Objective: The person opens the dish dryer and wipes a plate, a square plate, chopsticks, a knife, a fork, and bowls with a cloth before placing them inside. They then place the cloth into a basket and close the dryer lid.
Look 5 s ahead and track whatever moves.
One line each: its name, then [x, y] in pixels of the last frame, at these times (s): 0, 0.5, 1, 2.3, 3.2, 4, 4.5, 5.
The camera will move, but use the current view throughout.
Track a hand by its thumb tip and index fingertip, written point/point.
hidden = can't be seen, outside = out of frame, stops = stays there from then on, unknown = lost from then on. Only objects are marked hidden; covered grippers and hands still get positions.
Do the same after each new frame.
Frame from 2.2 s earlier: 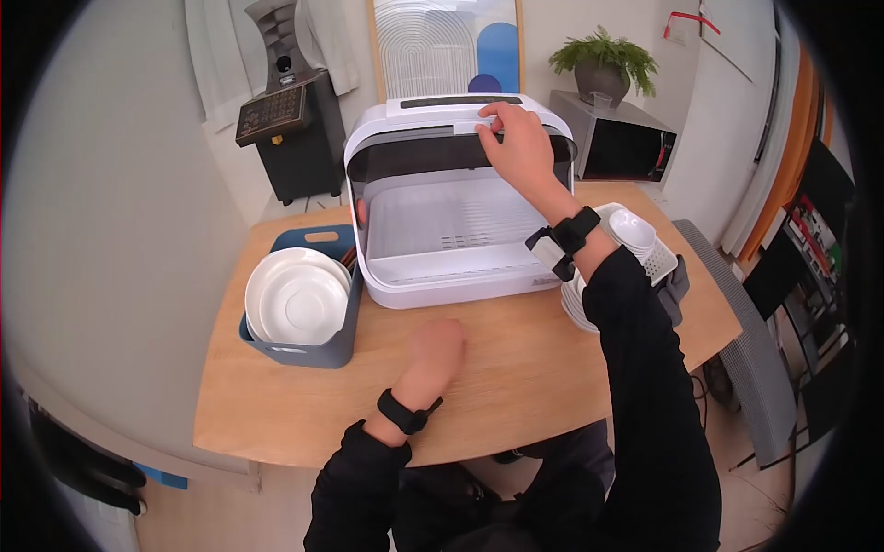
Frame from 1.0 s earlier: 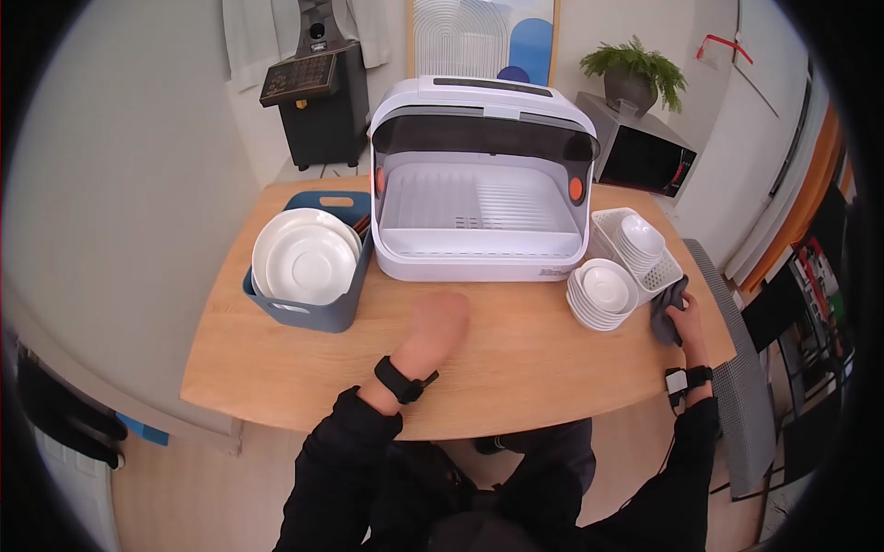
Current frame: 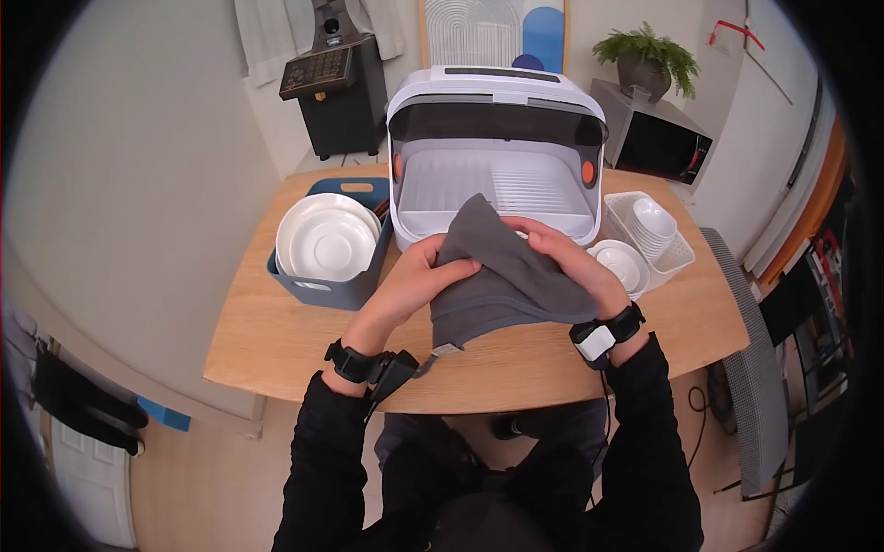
gray cloth: [497, 280] [491, 266] [517, 274] [504, 267] [511, 273] [511, 220] [532, 227] [522, 249]
small white plate with ringed center: [331, 246] [331, 246] [331, 246] [331, 246] [333, 231] [487, 240] [507, 232] [492, 261]
left hand: [477, 260]/[478, 248] [470, 238]/[468, 235] [511, 264]/[498, 232] [347, 219]/[342, 202] [306, 209]/[298, 207] [474, 206]/[466, 204] [506, 200]/[499, 196] [504, 225]/[502, 207]
right hand: [524, 239]/[498, 222] [519, 232]/[507, 218] [509, 223]/[495, 224] [511, 230]/[495, 233] [518, 230]/[505, 231] [509, 256]/[514, 215] [528, 231]/[528, 225] [517, 249]/[517, 234]

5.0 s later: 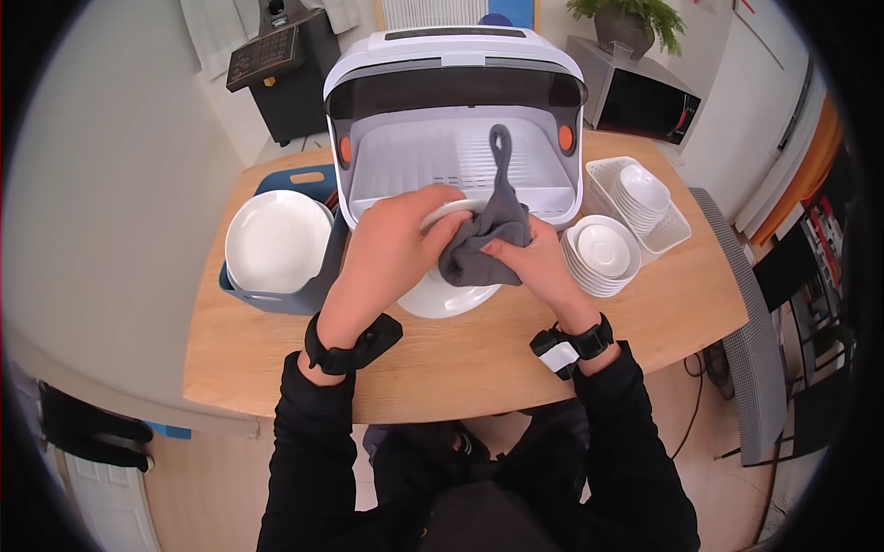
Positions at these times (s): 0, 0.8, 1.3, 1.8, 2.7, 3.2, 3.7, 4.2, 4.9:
gray cloth: [486, 241] [506, 213] [487, 238] [489, 240] [505, 220] [512, 236] [556, 203] [463, 162] [495, 196]
small white plate with ringed center: [450, 259] [469, 226] [458, 268] [458, 258] [471, 224] [474, 215] [446, 192] [458, 197] [444, 189]
left hand: [459, 220]/[455, 196] [438, 211]/[438, 166] [437, 229]/[466, 189] [439, 228]/[454, 192] [430, 191]/[435, 177] [432, 175]/[462, 200] [392, 166]/[421, 160] [431, 186]/[437, 169] [460, 245]/[473, 212]
right hand: [481, 243]/[482, 222] [507, 209]/[505, 200] [485, 235]/[485, 223] [487, 236]/[492, 219] [501, 221]/[512, 196] [500, 241]/[503, 200] [561, 199]/[568, 172] [461, 172]/[474, 129] [493, 177]/[483, 176]

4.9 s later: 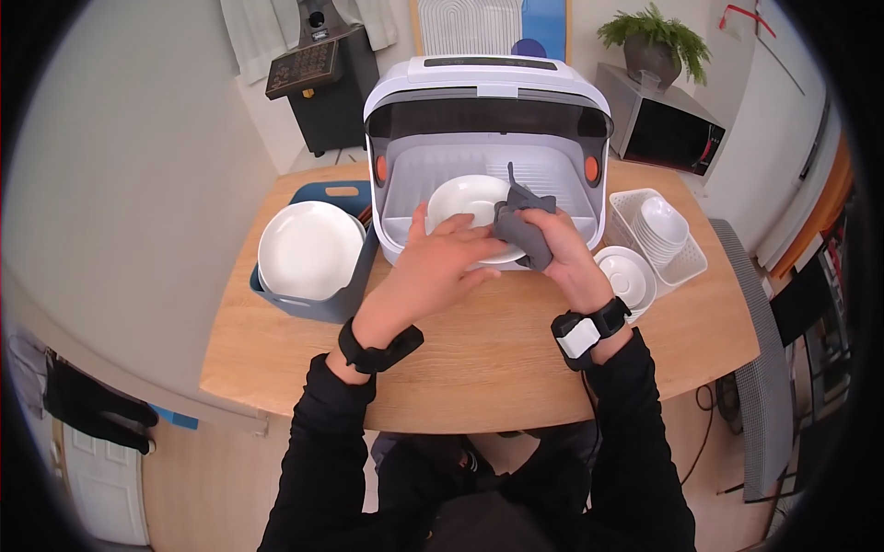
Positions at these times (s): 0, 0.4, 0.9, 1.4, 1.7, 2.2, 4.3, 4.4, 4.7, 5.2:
gray cloth: [521, 224] [517, 220] [506, 240] [524, 239] [522, 240] [523, 239] hidden [523, 243] stops
small white plate with ringed center: [474, 215] [471, 212] [406, 162] [414, 165] [409, 168] [407, 167] [397, 163] stops
left hand: [485, 268]/[499, 239] [439, 205]/[438, 215] [379, 155]/[366, 125] [400, 156]/[412, 121] [401, 148]/[410, 117] [395, 146]/[398, 126] [280, 220]/[274, 216] [279, 218]/[272, 215] [280, 212]/[271, 206] [299, 218]/[282, 209]
right hand: [520, 206]/[511, 204] [514, 195]/[510, 192] [510, 229]/[516, 203] [530, 228]/[537, 212] stops

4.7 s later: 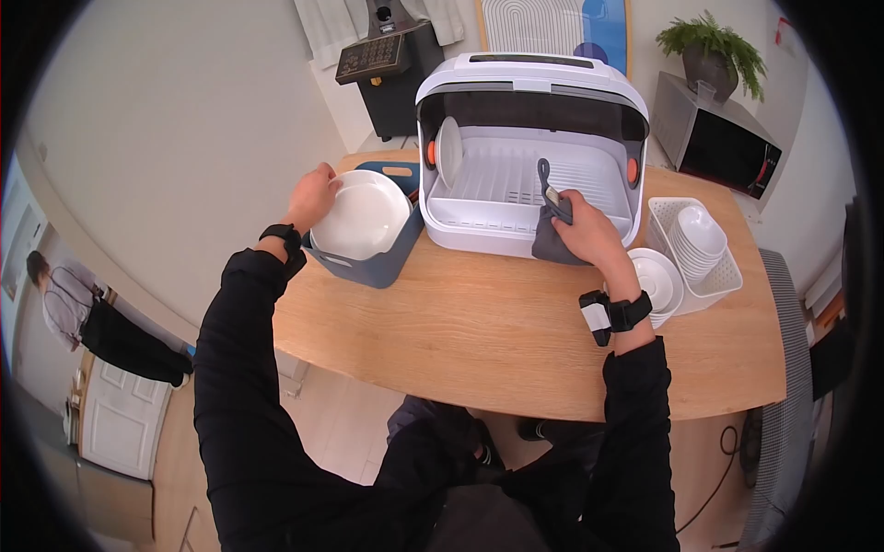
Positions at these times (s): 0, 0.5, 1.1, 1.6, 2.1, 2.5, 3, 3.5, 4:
gray cloth: [554, 233] [553, 233] [553, 233] [576, 195] [577, 190] [542, 232] [549, 221] [552, 215] [585, 191]
large round white plate: [358, 213] [360, 210] [371, 190] [495, 185] [501, 204] [496, 256] [504, 242] [514, 235] [528, 197]
left hand: [337, 182]/[330, 177] [353, 188]/[339, 180] [351, 164]/[346, 162] [467, 164]/[458, 167] [493, 173]/[490, 178] [511, 233]/[510, 225] [520, 220]/[511, 204] [522, 218]/[519, 195] [506, 197]/[505, 181]
right hand: [557, 220]/[563, 197] [557, 219]/[564, 197] [557, 220]/[565, 198] [582, 184]/[599, 168] [577, 165]/[580, 164] [532, 246]/[521, 200] [538, 242]/[529, 187] [546, 227]/[537, 189] [575, 198]/[573, 157]

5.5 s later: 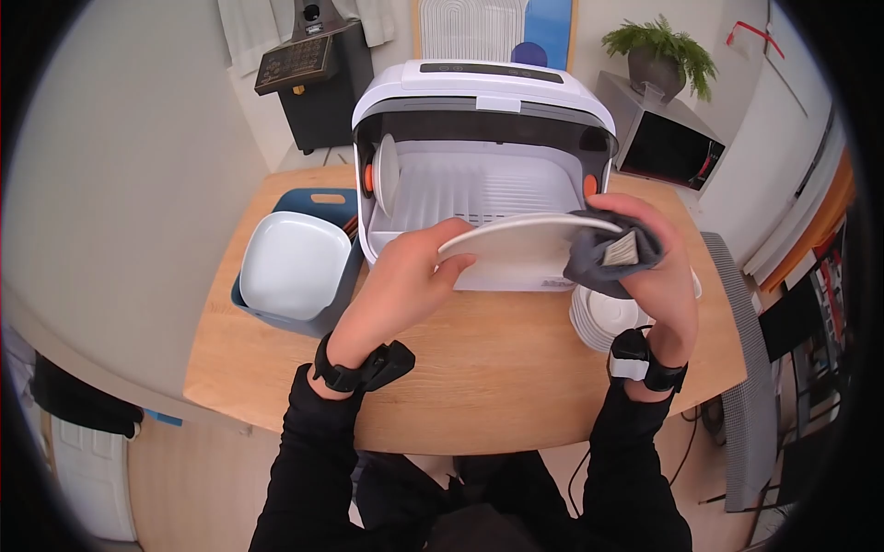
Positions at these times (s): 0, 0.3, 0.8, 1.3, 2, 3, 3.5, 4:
gray cloth: [608, 254] [524, 292] [552, 265] [540, 269] [540, 218] [557, 295] [560, 267] [501, 187]
large round white plate: [526, 246] [494, 267] [486, 222] [465, 216] [489, 241] [486, 266] [478, 243] [483, 250]
left hand: [468, 260]/[473, 244] [448, 270]/[470, 253] [415, 188]/[434, 199] [402, 183]/[429, 183] [478, 265]/[482, 253] [449, 233]/[439, 207] [418, 194]/[440, 200] [423, 194]/[442, 201]
right hand: [594, 256]/[593, 203] [547, 285]/[526, 243] [551, 253]/[548, 214] [527, 283]/[523, 207] [539, 200]/[537, 158] [554, 271]/[537, 263] [565, 243]/[566, 232] [498, 187]/[526, 149]

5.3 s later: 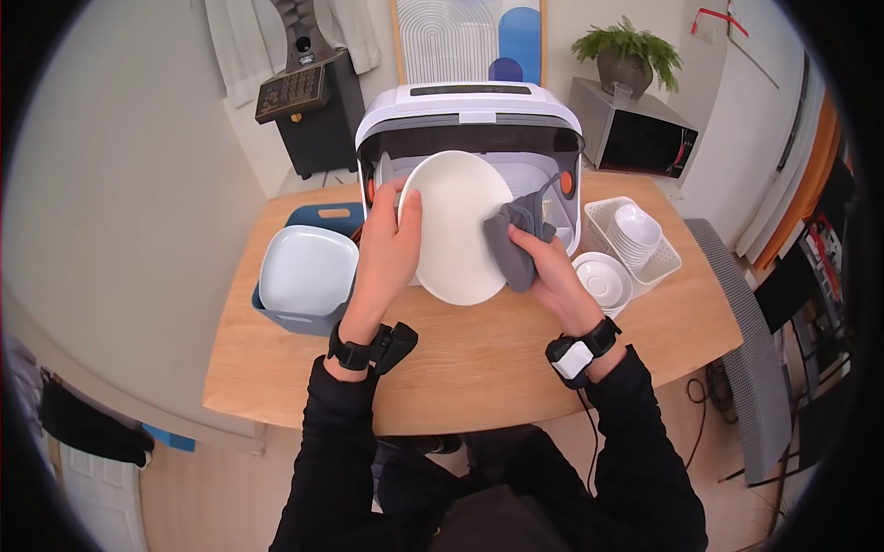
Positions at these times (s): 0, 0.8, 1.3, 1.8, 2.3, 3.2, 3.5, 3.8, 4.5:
large round white plate: [457, 228] [420, 192] [415, 177] [407, 176] [402, 178] stops
left hand: [413, 193]/[416, 183] [402, 164]/[388, 165] [404, 155]/[401, 151] [399, 156]/[396, 152] [389, 154]/[383, 151] [393, 157]/[388, 141] [397, 157]/[388, 142] [396, 153]/[383, 146] [272, 233]/[271, 230]

